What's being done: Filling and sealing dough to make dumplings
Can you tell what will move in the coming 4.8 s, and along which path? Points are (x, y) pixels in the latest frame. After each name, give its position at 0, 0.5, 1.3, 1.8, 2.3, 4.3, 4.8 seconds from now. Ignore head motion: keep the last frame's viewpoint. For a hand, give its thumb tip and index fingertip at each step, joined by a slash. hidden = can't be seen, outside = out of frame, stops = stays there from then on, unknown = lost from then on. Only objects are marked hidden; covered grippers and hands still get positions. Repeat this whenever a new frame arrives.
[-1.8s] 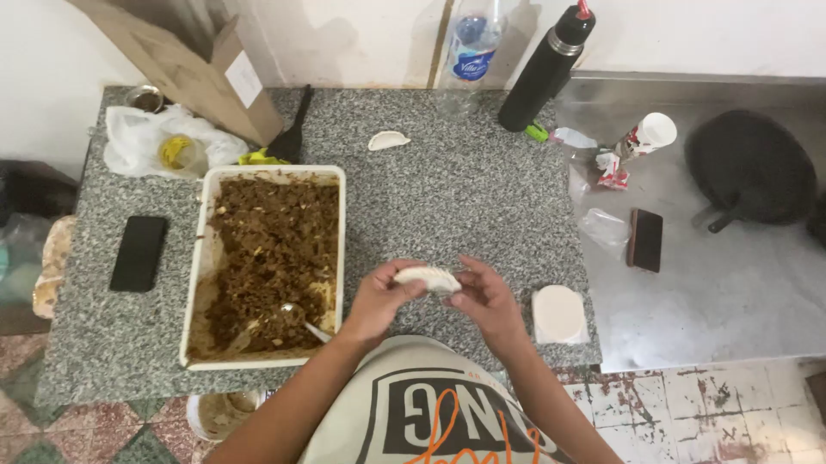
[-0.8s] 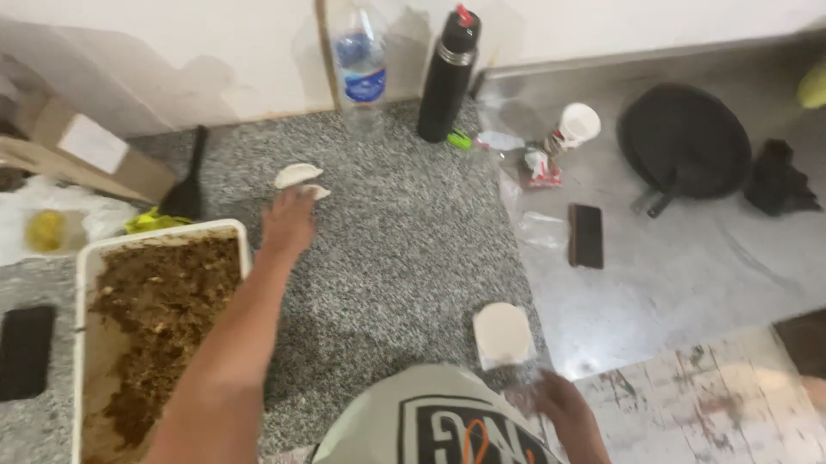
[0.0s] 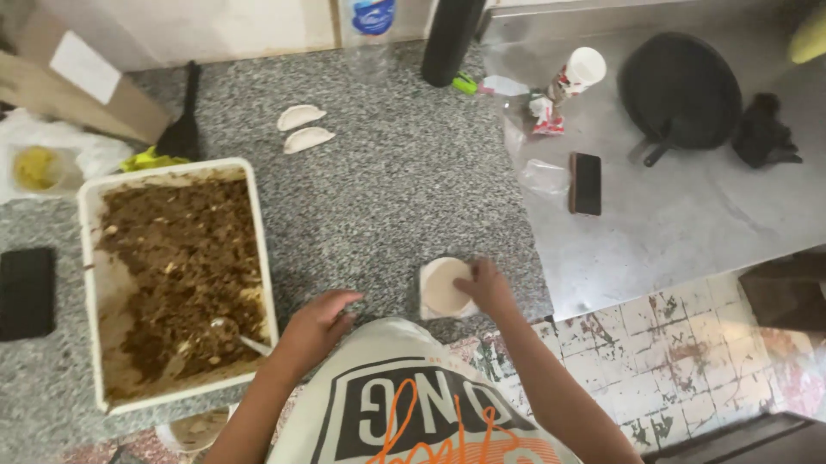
stack of dough discs: (447, 286) (381, 289) (385, 289) (383, 287) (427, 290) hidden hidden
left hand: (353, 317)/(363, 294) (380, 310)/(375, 310) (400, 320)/(400, 313) (395, 314)/(394, 301) (432, 289)/(424, 295) unknown
right hand: (451, 284)/(470, 271) (426, 335)/(440, 313) (468, 319)/(469, 296) (484, 311)/(480, 291) (485, 319)/(480, 295) unknown

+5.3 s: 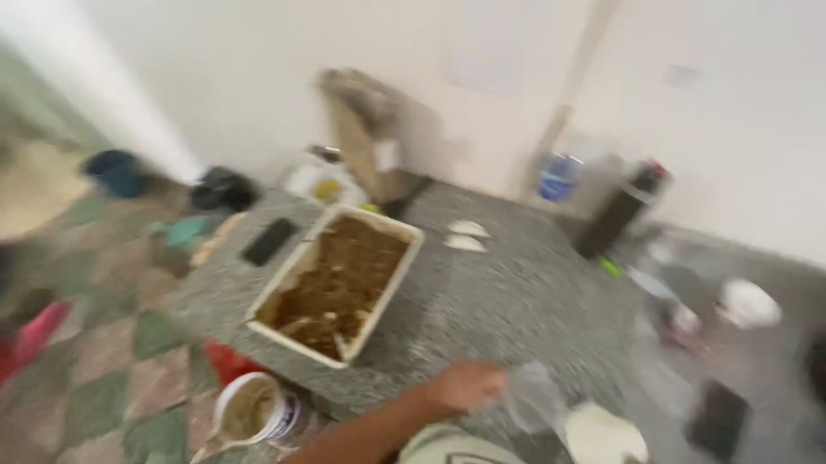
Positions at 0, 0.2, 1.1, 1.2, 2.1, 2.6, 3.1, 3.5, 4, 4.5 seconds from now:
dough wrapper: hidden outside outside outside (250, 388) (229, 351) (246, 352) (242, 352) (258, 300) (281, 277)
clear plastic separator sheet: (533, 396) (557, 377) (655, 364) stops
metal spoon: (338, 340) (338, 340) (338, 340) (338, 340) (334, 332) (333, 322) (305, 338) (301, 335) (295, 293) (302, 287)
left hand: (503, 397)/(507, 392) (531, 370)/(529, 376) (600, 368)/(606, 358) (568, 390)/(576, 384) (245, 371)/(271, 361) (205, 340)/(230, 329) (224, 342)/(247, 334) (217, 342)/(243, 335) (237, 289)/(263, 281) (256, 271)/(277, 256)
right hand: (586, 445)/(579, 432) outside outside outside (325, 348)/(335, 326) (336, 332)/(324, 322) (302, 340)/(297, 334) (299, 333)/(295, 327) (295, 299)/(289, 290) (307, 311)/(294, 287)

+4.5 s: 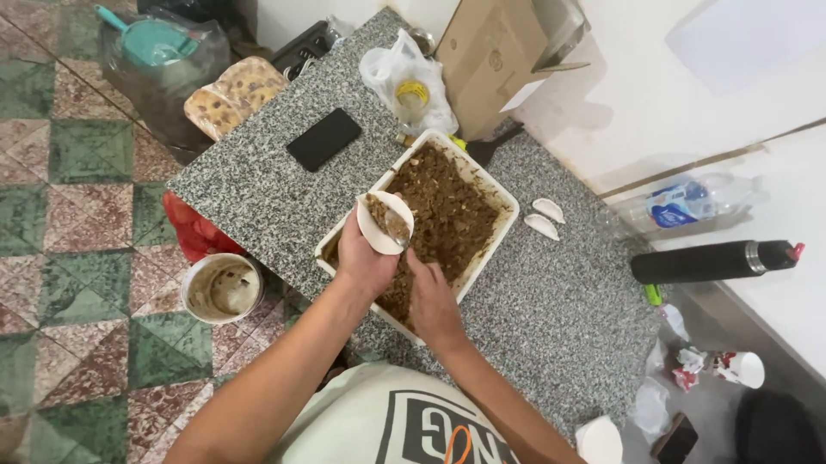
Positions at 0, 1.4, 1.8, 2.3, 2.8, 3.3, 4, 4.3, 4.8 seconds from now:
dough wrapper: (385, 222) (311, 268) (304, 266) (306, 269) (357, 246) (371, 245) (370, 247) (373, 246) (354, 256)
metal spoon: (403, 241) (391, 284) (389, 278) (388, 284) (372, 254) (383, 246) (388, 248) (392, 247) (435, 288)
left hand: (358, 203)/(384, 191) (275, 244)/(316, 232) (269, 243)/(310, 231) (268, 247)/(310, 233) (326, 223)/(362, 209) (338, 220)/(372, 206) (339, 219)/(378, 208) (340, 217)/(380, 208) (320, 225)/(364, 218)
right hand: (416, 283)/(409, 249) (416, 309)/(403, 294) (410, 294)/(396, 283) (410, 297)/(396, 285) (393, 291)/(379, 261) (405, 284)/(389, 256) (419, 288)/(399, 257) (425, 284)/(404, 254) (452, 307)/(443, 291)

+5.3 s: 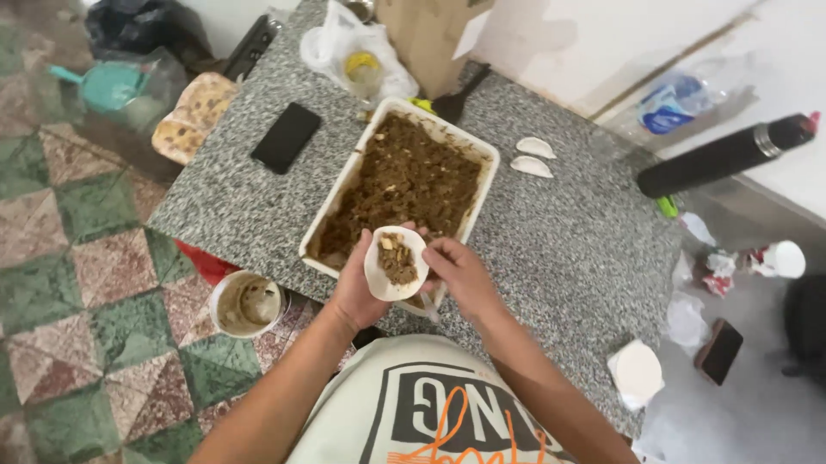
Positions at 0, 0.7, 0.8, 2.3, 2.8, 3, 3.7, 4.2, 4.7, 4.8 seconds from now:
dough wrapper: (396, 263) (502, 275) (512, 278) (600, 363) (605, 375) (601, 370) stops
left hand: (365, 229)/(409, 225) (503, 264)/(505, 247) (518, 272)/(522, 256) (597, 363)/(608, 344) (598, 375)/(601, 361) (600, 371)/(601, 361) (612, 372)/(612, 363) (600, 374)/(597, 350) (608, 382)/(603, 347) (613, 383)/(607, 345)
right hand: (423, 250)/(420, 254) (503, 282)/(509, 282) (511, 283)/(517, 282) (624, 360)/(623, 347) (621, 376)/(625, 370) (610, 372)/(612, 359) (606, 369)/(607, 367) (614, 375)/(614, 357) (606, 381)/(612, 349) (615, 388)/(616, 352)

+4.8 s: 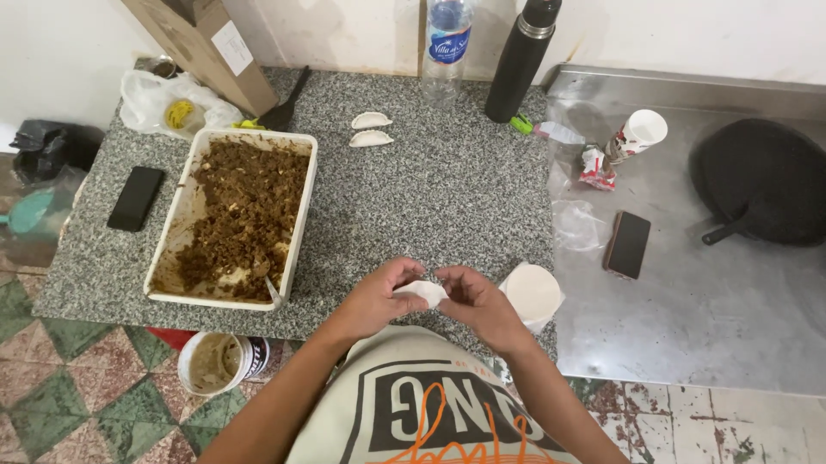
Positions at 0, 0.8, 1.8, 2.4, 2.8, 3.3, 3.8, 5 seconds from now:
dough wrapper: (421, 293) (428, 292) (430, 291) (409, 277) (363, 271) (309, 266) (296, 261) (280, 278)
left hand: (430, 305)/(425, 271) (423, 290)/(424, 279) (428, 279)/(424, 278) (391, 259)/(393, 249) (349, 250)/(351, 239) (306, 249)/(308, 229) (291, 252)/(301, 236) (281, 255)/(294, 259)
right hand: (437, 309)/(434, 274) (440, 289)/(433, 278) (438, 282)/(430, 286) (411, 263)/(407, 253) (358, 256)/(359, 260) (314, 252)/(314, 250) (300, 239)/(304, 236) (288, 265)/(296, 256)

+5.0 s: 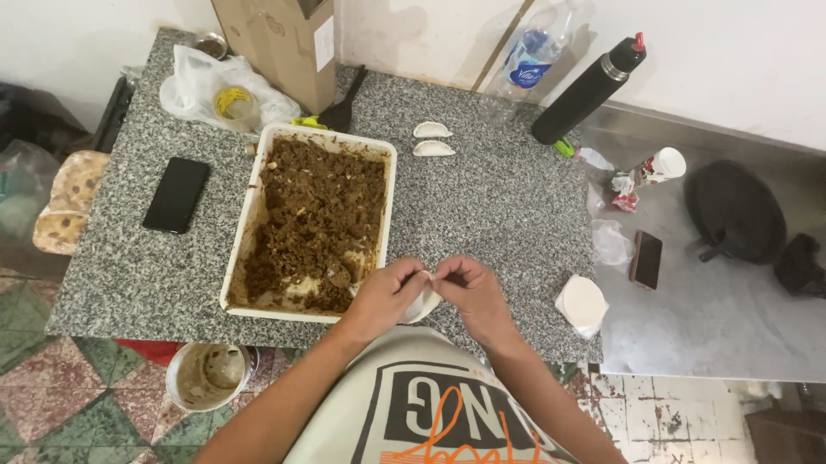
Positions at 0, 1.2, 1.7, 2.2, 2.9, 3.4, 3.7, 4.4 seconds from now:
dough wrapper: (422, 298) (413, 286) (414, 284) (412, 277) (413, 273) (413, 270) (417, 269) (410, 262)
left hand: (427, 275)/(431, 279) (411, 261)/(413, 265) (428, 291)/(411, 263) (428, 296)/(411, 262) (427, 292)/(410, 256) (427, 285)/(407, 251) (430, 289)/(412, 250) (422, 284)/(398, 245)

